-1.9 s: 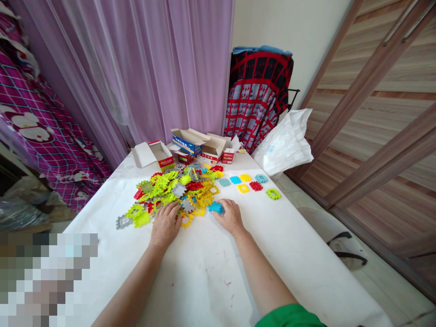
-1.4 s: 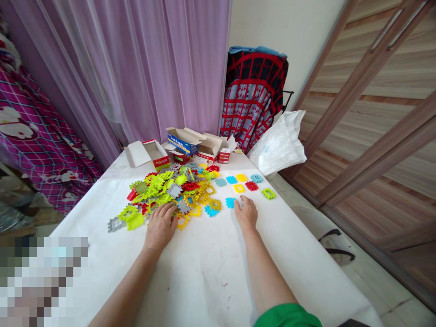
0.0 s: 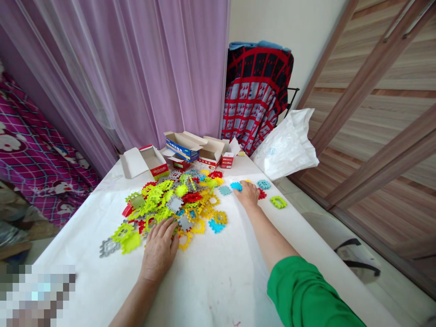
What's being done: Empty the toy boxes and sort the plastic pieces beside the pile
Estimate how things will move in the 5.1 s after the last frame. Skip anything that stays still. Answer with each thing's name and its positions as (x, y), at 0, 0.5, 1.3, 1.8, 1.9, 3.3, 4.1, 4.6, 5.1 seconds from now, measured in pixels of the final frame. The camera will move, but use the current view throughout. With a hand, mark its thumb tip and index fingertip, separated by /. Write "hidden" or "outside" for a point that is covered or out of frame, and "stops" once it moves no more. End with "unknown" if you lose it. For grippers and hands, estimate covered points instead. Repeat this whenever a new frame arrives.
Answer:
blue plastic gear tile: (217, 226) (217, 226) (217, 226) (221, 223) (227, 222) (237, 186) stops
dark yellow plastic gear tile: (220, 218) (221, 217) (223, 207) (223, 207) (223, 207) (223, 207) (224, 208) (245, 214) (246, 216)
right hand: (237, 189)/(240, 183) (221, 224)/(218, 212) (223, 219)/(224, 213) (223, 229)/(223, 219) (228, 227)/(226, 219) (239, 191)/(240, 178) (223, 215)/(224, 204) (246, 217)/(246, 211) (250, 220)/(249, 214)

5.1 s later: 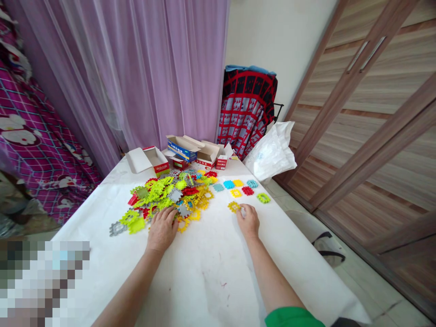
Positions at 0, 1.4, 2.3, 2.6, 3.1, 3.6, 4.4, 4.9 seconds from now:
dark yellow plastic gear tile: (234, 207) (225, 196) stops
yellow plastic square frame: (195, 214) (195, 214) (193, 214) (193, 216) (227, 212) (225, 209) (249, 203) (250, 200)
left hand: (175, 219)/(177, 211) (173, 224)/(178, 216) (176, 234)/(182, 229) stops
right hand: (238, 211)/(238, 207) (227, 211)/(224, 210) (190, 215)/(190, 209) (198, 211)/(197, 208) (236, 210)/(238, 206) (228, 214)/(221, 208) (246, 206)/(252, 204) (249, 204)/(252, 202)

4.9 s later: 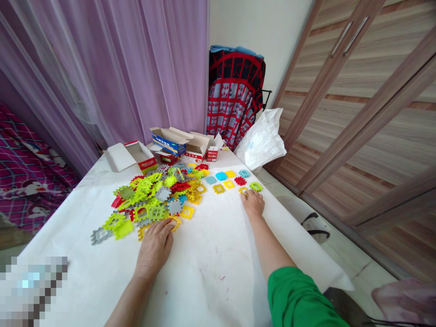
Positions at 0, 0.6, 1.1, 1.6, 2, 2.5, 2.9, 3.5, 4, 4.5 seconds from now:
grey plastic gear tile: (174, 207) (174, 207) (174, 207) (176, 208) (216, 200) (233, 197) stops
grey plastic gear tile: (163, 193) (163, 193) (163, 193) (163, 193) (163, 193) (163, 193) (163, 193) (163, 193) (165, 195) (175, 211)
left hand: (171, 232)/(175, 226) (171, 233)/(176, 227) (171, 233)/(176, 226) (170, 232)/(176, 225) (170, 232)/(176, 226) (171, 232)/(176, 226) (170, 232)/(176, 226) (166, 206)/(159, 197) (168, 200)/(162, 195) (172, 209)/(170, 203)
right hand: (243, 194)/(245, 193) (222, 203)/(219, 200) (180, 216)/(179, 200) (176, 215)/(174, 202) (214, 203)/(217, 198) (233, 200)/(236, 197) (235, 199)/(236, 196) (236, 200)/(233, 197) stops

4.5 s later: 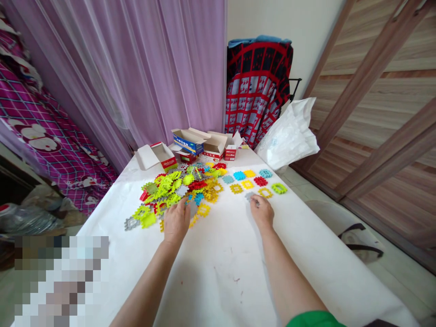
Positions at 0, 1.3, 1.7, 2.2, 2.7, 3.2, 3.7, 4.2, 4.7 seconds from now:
grey plastic gear tile: (192, 208) (253, 198) stops
grey plastic gear tile: (182, 190) (182, 190) (182, 190) (182, 190) (182, 190) (182, 190) (182, 190) (181, 192) (205, 193)
left hand: (189, 206)/(188, 200) (164, 218)/(164, 209) stops
right hand: (254, 202)/(250, 199) (246, 201)/(252, 194) (255, 201)/(260, 195) (255, 202)/(260, 195) (255, 203)/(260, 196) (255, 202)/(260, 196) (233, 200)/(230, 195) (189, 195)/(184, 195) (210, 191)/(207, 189)

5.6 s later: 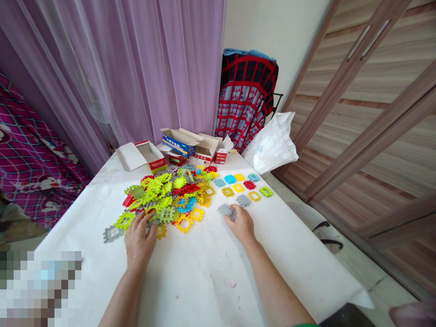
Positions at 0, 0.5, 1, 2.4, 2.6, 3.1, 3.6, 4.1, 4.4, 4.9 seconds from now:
grey plastic gear tile: (226, 211) (244, 199) stops
left hand: (152, 221)/(153, 215) (153, 221)/(153, 215) (153, 222)/(153, 215) (154, 224)/(155, 217) (155, 231)/(159, 224) (160, 247)/(165, 236) (158, 255)/(163, 242) (160, 263)/(163, 250) (161, 261)/(164, 248) (165, 235)/(169, 230)
right hand: (228, 215)/(230, 207) (248, 202)/(254, 195) (245, 204)/(250, 196) (234, 215)/(232, 208) (229, 221)/(226, 219) (230, 220)/(226, 219) (234, 225)/(230, 223) (237, 230)/(232, 228) (234, 226)/(229, 226) (226, 216)/(221, 215)

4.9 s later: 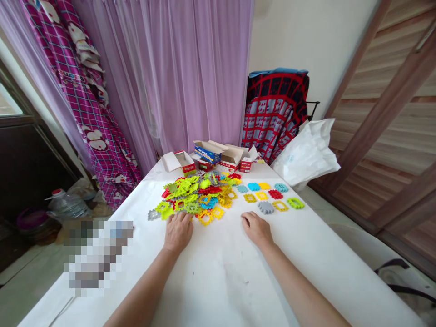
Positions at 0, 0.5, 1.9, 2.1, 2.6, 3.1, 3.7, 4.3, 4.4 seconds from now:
left hand: (190, 221)/(193, 219) (192, 211)/(196, 209) (185, 214)/(188, 211) (184, 214)/(187, 210) (186, 212)/(189, 209) (187, 213)/(191, 211) (194, 204)/(198, 202) (190, 204)/(193, 200) (191, 204)/(193, 200)
right hand: (246, 219)/(241, 218) (231, 211)/(226, 211) (230, 215)/(225, 215) (230, 214)/(224, 216) (231, 213)/(225, 213) (231, 213)/(224, 213) (223, 192)/(220, 192) (206, 202)/(205, 197) (206, 205)/(204, 200)

